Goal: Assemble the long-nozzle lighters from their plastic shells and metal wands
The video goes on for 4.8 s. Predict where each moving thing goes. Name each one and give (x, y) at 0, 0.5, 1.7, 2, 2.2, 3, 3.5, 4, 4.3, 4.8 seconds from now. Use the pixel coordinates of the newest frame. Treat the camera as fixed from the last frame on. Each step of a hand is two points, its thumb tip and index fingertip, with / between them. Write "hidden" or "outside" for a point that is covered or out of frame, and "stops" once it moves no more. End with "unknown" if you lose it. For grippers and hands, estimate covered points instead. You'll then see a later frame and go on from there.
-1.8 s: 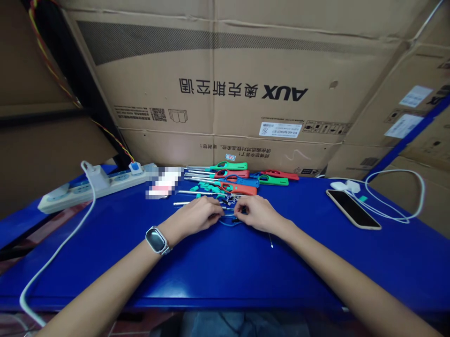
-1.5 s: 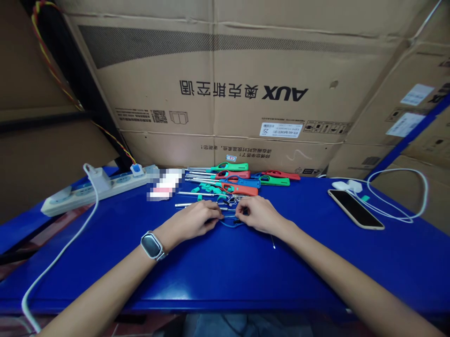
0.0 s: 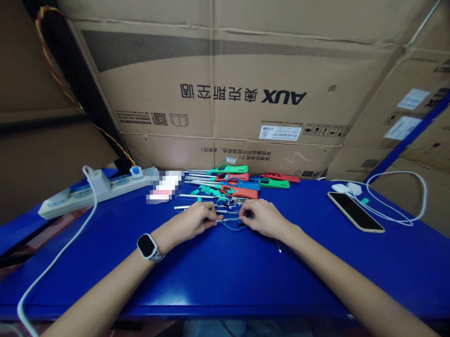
green plastic trigger: hidden hidden hidden hidden hidden hidden hidden (218, 192) (219, 190) (227, 214)
left hand: (219, 221)/(221, 225) (221, 219)/(215, 228) (217, 219)/(216, 226) (215, 219)/(215, 225) (215, 219)/(214, 226) (205, 220)/(207, 219) (210, 205)/(211, 210) (214, 198)/(215, 200) (216, 196)/(218, 199) (222, 209)/(223, 212)
right hand: (244, 218)/(242, 220) (244, 217)/(241, 220) (243, 217)/(240, 220) (239, 216)/(237, 218) (233, 216)/(231, 218) (227, 199)/(224, 199) (227, 197)/(226, 199) (223, 200)/(225, 198) (221, 198)/(225, 197) (232, 219)/(229, 212)

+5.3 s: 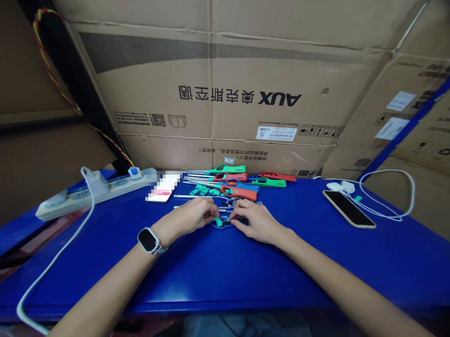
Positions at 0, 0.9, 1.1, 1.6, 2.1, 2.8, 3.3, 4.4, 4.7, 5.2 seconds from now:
green plastic trigger: (218, 222) (222, 221) (220, 221) (224, 221) (228, 220) (229, 219) (230, 215) stops
left hand: (214, 216)/(217, 220) (212, 215)/(217, 219) (211, 214)/(216, 218) (217, 216)/(220, 219) (219, 227)/(221, 229) (221, 224)/(220, 229) (222, 222)/(221, 227) (218, 220)/(218, 225) stops
right hand: (233, 220)/(231, 221) (233, 221)/(231, 222) (233, 221)/(231, 222) (232, 221)/(232, 221) (228, 221)/(228, 218) (229, 219)/(228, 218) (230, 216)/(228, 214) stops

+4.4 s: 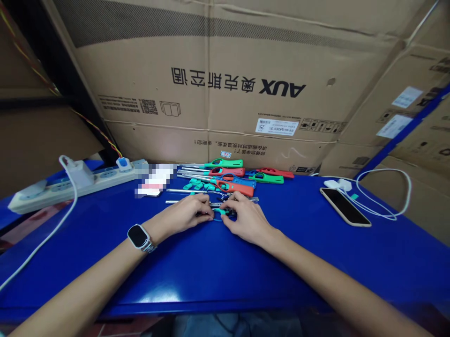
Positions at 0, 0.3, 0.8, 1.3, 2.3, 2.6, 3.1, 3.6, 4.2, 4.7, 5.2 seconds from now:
left hand: (211, 217)/(212, 221) (213, 217)/(213, 221) (213, 215)/(212, 221) (220, 213)/(223, 214) (214, 220)/(220, 203) (211, 213)/(217, 211) (211, 214)/(216, 217) (208, 216)/(217, 217) (208, 217)/(212, 215) (206, 216)/(209, 213) (204, 214)/(208, 219)
right hand: (223, 216)/(221, 210) (222, 214)/(222, 210) (225, 216)/(223, 207) (235, 218)/(228, 215) (236, 216)/(224, 208) (234, 218)/(225, 215) (231, 212)/(227, 213) (239, 210)/(234, 210) (241, 214)/(239, 214) stops

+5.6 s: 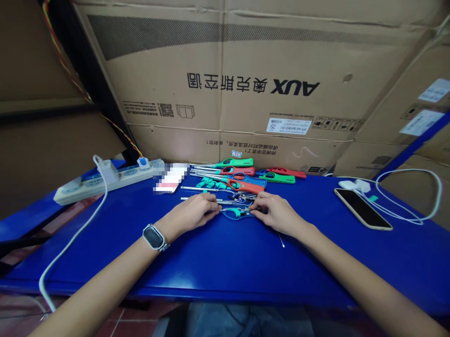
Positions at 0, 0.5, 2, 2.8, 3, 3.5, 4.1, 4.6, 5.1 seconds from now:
blue plastic shell half: (255, 182) (255, 182) hidden (246, 179) (244, 178) (240, 196) (245, 213) stops
left hand: (218, 211)/(218, 216) (219, 211)/(219, 213) (221, 210)/(220, 215) (233, 177)/(234, 178) (232, 175)/(234, 173) (231, 193)/(230, 198) (213, 205)/(226, 205) (216, 211)/(225, 209) (221, 213)/(225, 210)
right hand: (255, 211)/(252, 213) (244, 209)/(240, 206) (243, 193)/(239, 191) (251, 178)/(250, 179) (253, 173)/(252, 175) (249, 196)/(249, 201) (247, 220)/(244, 210) stops

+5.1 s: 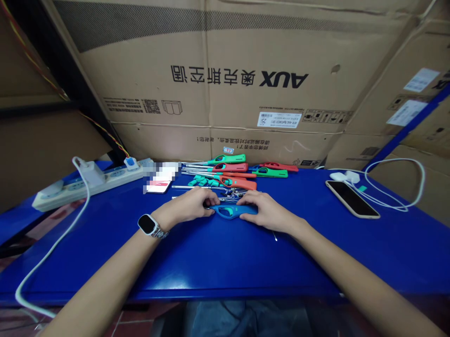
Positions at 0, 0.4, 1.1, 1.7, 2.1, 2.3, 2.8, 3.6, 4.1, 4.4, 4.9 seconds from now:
blue lighter body with metal wand: (231, 213) (232, 213) (234, 212) (233, 214) (233, 214) (233, 212) (233, 211) (236, 193) (210, 193) (189, 182) (203, 184)
green plastic trigger: (229, 211) (230, 211) (230, 211) (226, 214) (229, 215) (229, 214) (230, 206) (232, 193) (207, 189) hidden hidden
blue plastic shell half: (237, 211) (238, 211) (240, 211) (239, 212) (239, 213) (240, 211) (240, 210) (240, 200) (214, 202) (187, 184) (201, 185)
left hand: (214, 211)/(218, 207) (216, 212)/(220, 211) (215, 211)/(220, 207) (230, 220)/(228, 208) (230, 222)/(227, 210) (230, 217)/(229, 211) (226, 214)/(223, 211) (219, 178)/(215, 174) (212, 171)/(207, 185) (205, 176)/(201, 184) (212, 185)/(208, 188)
right hand: (241, 217)/(236, 207) (242, 217)/(236, 207) (246, 216)/(240, 208) (247, 217)/(242, 211) (245, 221)/(244, 211) (246, 220)/(243, 209) (247, 217)/(247, 214) (237, 205)/(250, 210) (223, 189)/(229, 200) (216, 185)/(218, 185) (223, 184)/(227, 184)

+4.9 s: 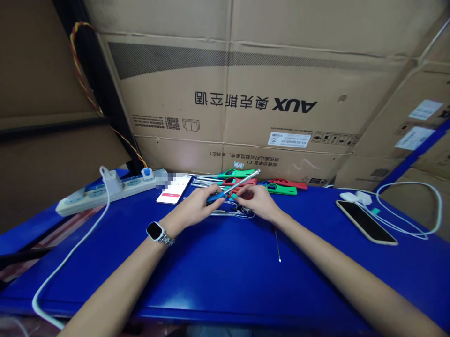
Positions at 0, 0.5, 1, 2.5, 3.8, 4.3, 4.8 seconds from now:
blue lighter body with metal wand: (216, 198) (216, 208) (216, 209) (220, 213) (235, 218) (242, 214) (251, 209)
blue plastic shell half: (214, 198) hidden hidden hidden (235, 218) (238, 217) (247, 214)
small green nozzle collar: (234, 197) (271, 194) (265, 197) (271, 205) (246, 215) (258, 207) (267, 195)
left hand: (226, 199)/(221, 201) (231, 210)/(226, 212) (229, 210)/(224, 212) (233, 214)/(232, 214) (243, 223)/(251, 198) (249, 223)/(252, 209) (256, 212)/(251, 226)
right hand: (235, 198)/(237, 198) (275, 190)/(270, 190) (268, 195)/(268, 194) (273, 204)/(275, 205) (244, 217)/(249, 217) (262, 202)/(260, 202) (259, 203)/(258, 204)

